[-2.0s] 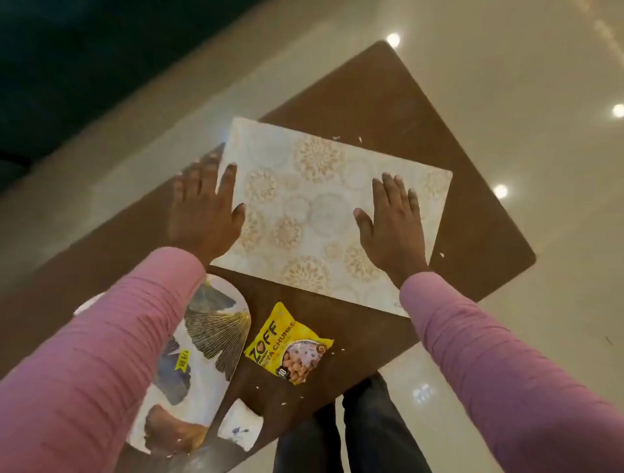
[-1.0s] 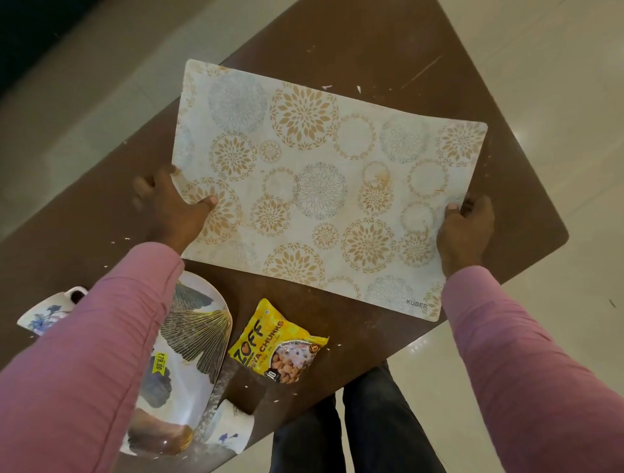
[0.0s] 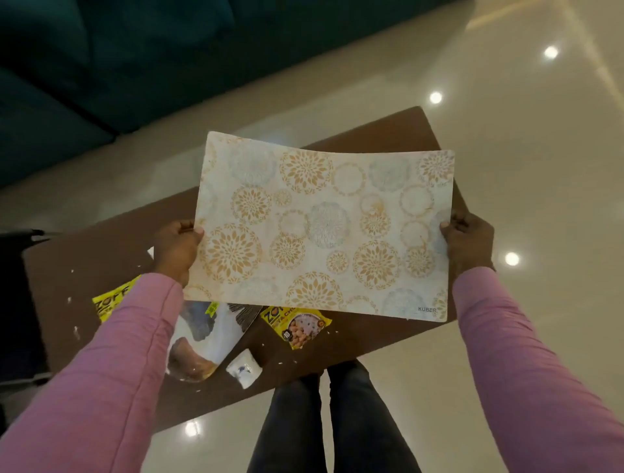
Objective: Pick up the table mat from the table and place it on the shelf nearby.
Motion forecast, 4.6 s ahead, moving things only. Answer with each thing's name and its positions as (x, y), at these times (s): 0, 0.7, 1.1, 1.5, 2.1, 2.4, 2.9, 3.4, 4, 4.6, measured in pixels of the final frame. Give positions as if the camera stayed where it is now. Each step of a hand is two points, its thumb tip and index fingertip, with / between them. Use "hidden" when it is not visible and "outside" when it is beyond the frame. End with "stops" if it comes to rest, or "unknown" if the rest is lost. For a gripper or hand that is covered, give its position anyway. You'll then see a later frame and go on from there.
white floral table mat: (327, 227) (163, 363) outside outside outside outside outside outside outside outside
left hand: (201, 228)/(201, 222) outside outside outside outside outside outside outside outside outside
right hand: (443, 224)/(441, 213) (335, 320)/(340, 309) (253, 429)/(251, 428) outside outside outside outside outside outside outside/(2, 259)

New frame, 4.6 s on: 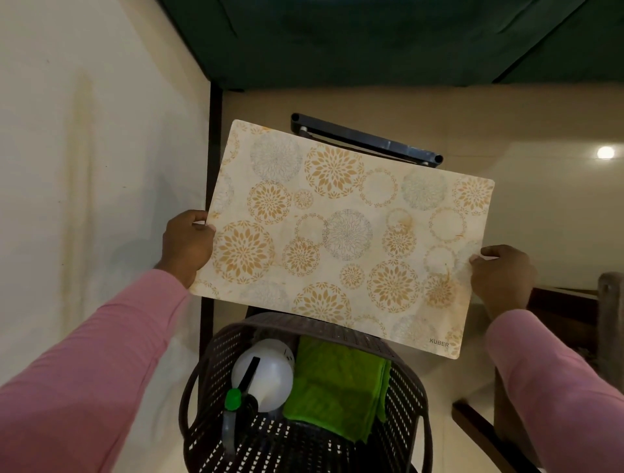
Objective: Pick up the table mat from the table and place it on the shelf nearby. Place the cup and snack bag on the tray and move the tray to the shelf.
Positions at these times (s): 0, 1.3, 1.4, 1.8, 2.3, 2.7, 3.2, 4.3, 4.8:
white floral table mat: (346, 237) (333, 222) stops
left hand: (210, 225)/(213, 216) outside outside unknown
right hand: (477, 255)/(484, 249) outside outside unknown

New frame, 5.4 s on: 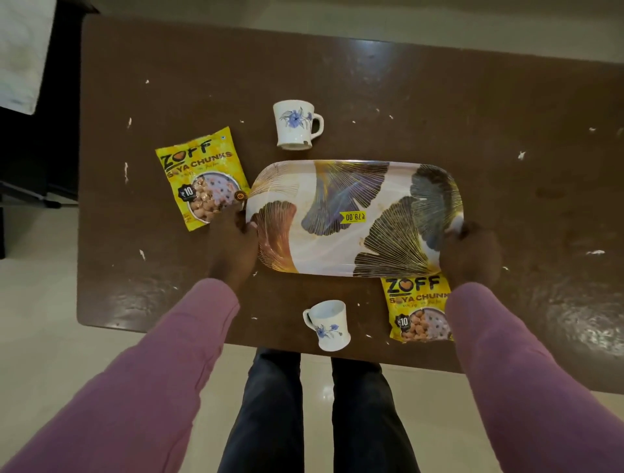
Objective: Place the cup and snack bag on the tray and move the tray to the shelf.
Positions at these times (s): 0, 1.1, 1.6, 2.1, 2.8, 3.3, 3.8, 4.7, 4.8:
white cup with blue flowers: (330, 325) (338, 329) (356, 259) stops
white cup with blue flowers: (294, 124) (296, 123) (367, 172) (352, 184) stops
yellow Zoff snack bag: (418, 308) (418, 308) (418, 308) (418, 308) (418, 308) (411, 312) (477, 276) (408, 218) (409, 218)
yellow Zoff snack bag: (204, 178) (204, 178) (204, 178) (204, 178) (204, 178) (200, 178) (196, 178) (293, 220) (293, 220)
left hand: (252, 220)/(244, 206) (362, 341)/(334, 318) (368, 267)/(337, 249) (364, 259)/(328, 245) (297, 267)/(278, 246) unknown
right hand: (454, 230)/(461, 233) (278, 123)/(301, 125) (347, 188)/(372, 183) (349, 202)/(359, 196) (425, 230)/(424, 223) (419, 296)/(433, 288) (488, 268)/(498, 253) (443, 207)/(460, 208) (446, 214)/(456, 214)

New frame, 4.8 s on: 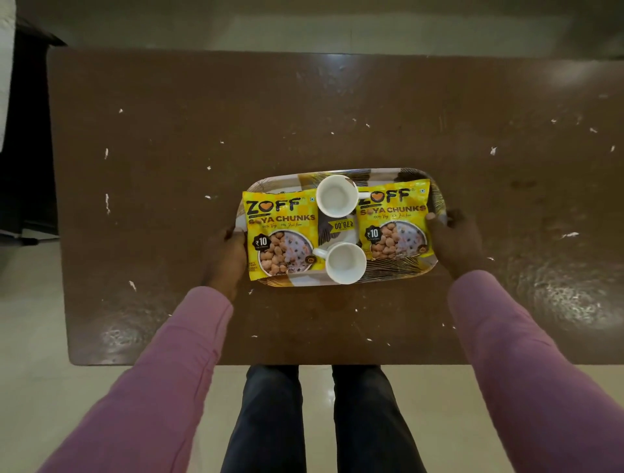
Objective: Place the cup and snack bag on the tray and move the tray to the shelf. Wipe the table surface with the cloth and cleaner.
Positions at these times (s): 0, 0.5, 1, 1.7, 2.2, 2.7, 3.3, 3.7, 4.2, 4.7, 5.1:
leaf-patterned serving tray: (340, 226) (325, 258) (246, 307) (18, 303) outside outside outside outside outside stops
white cup with blue flowers: (345, 263) (320, 307) (208, 404) outside outside outside outside outside outside stops
white cup with blue flowers: (337, 196) (322, 226) (216, 292) outside outside outside outside outside outside stops
yellow Zoff snack bag: (395, 220) (388, 266) (315, 343) (29, 349) outside outside outside outside outside stops
yellow Zoff snack bag: (283, 234) (251, 259) (123, 332) outside outside outside outside outside outside stops
left hand: (239, 228)/(247, 232) (204, 256)/(211, 246) (56, 335)/(71, 303) outside outside outside outside outside outside outside outside
right hand: (430, 213)/(439, 212) (429, 270)/(443, 264) (367, 366)/(389, 347) (50, 372)/(97, 357) outside outside outside outside outside outside outside

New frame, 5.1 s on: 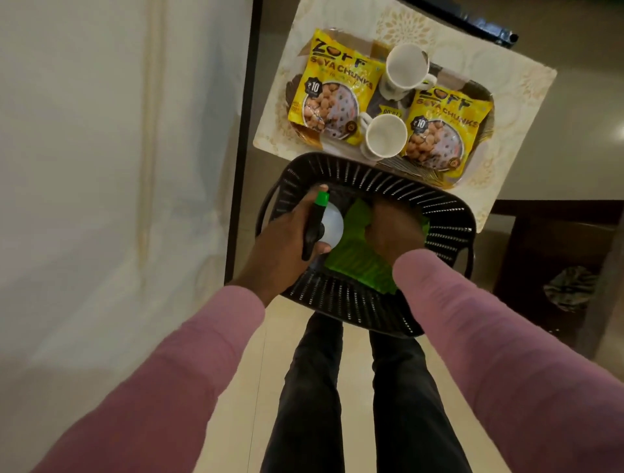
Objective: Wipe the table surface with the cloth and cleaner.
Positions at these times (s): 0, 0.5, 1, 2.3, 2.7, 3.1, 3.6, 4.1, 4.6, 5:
white spray bottle with green nozzle: (322, 226) (320, 226) (430, 327) outside outside outside outside outside outside outside
green cleaning cloth: (369, 249) (392, 261) (607, 283) outside outside outside outside outside outside outside
left hand: (331, 244)/(318, 180) (344, 228)/(336, 185) (504, 335)/(524, 304) outside outside outside outside outside outside outside
right hand: (368, 222)/(370, 201) (388, 246)/(380, 230) outside outside outside outside outside outside outside outside

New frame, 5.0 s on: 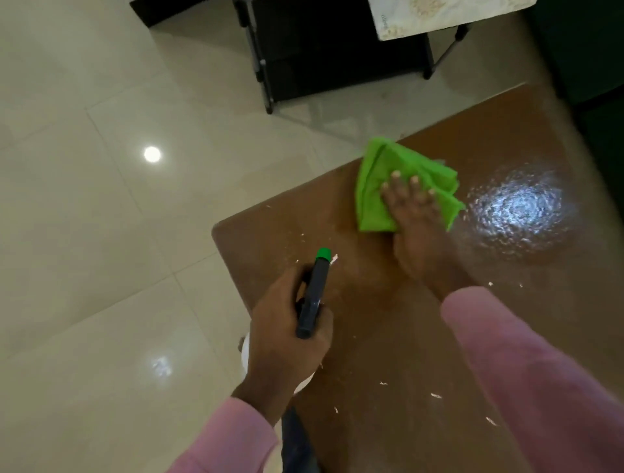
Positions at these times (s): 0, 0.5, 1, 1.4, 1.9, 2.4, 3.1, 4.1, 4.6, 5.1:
white spray bottle with green nozzle: (285, 341) (214, 384) (160, 418) (128, 431) (153, 424) (217, 408) (345, 350) (368, 332) (322, 309) (317, 343)
green cleaning cloth: (405, 187) (368, 185) (346, 200) (315, 230) (302, 280) (307, 325) (393, 299) (392, 337) (318, 340) (319, 299)
left hand: (325, 306)/(329, 273) (261, 327)/(261, 326) (199, 348)/(199, 348) (178, 362)/(178, 359) (199, 363)/(208, 351) (265, 335)/(266, 337) (387, 294)/(390, 295) (416, 291)/(412, 290) (397, 338)/(392, 334) (351, 437)/(342, 422)
right hand: (404, 230)/(387, 180) (345, 212)/(351, 166) (320, 224)/(329, 179) (324, 274)/(300, 224) (315, 316)/(291, 269) (281, 367)/(278, 321) (349, 329)/(366, 289) (359, 369)/(372, 320) (260, 326)/(289, 293) (263, 319)/(269, 314)

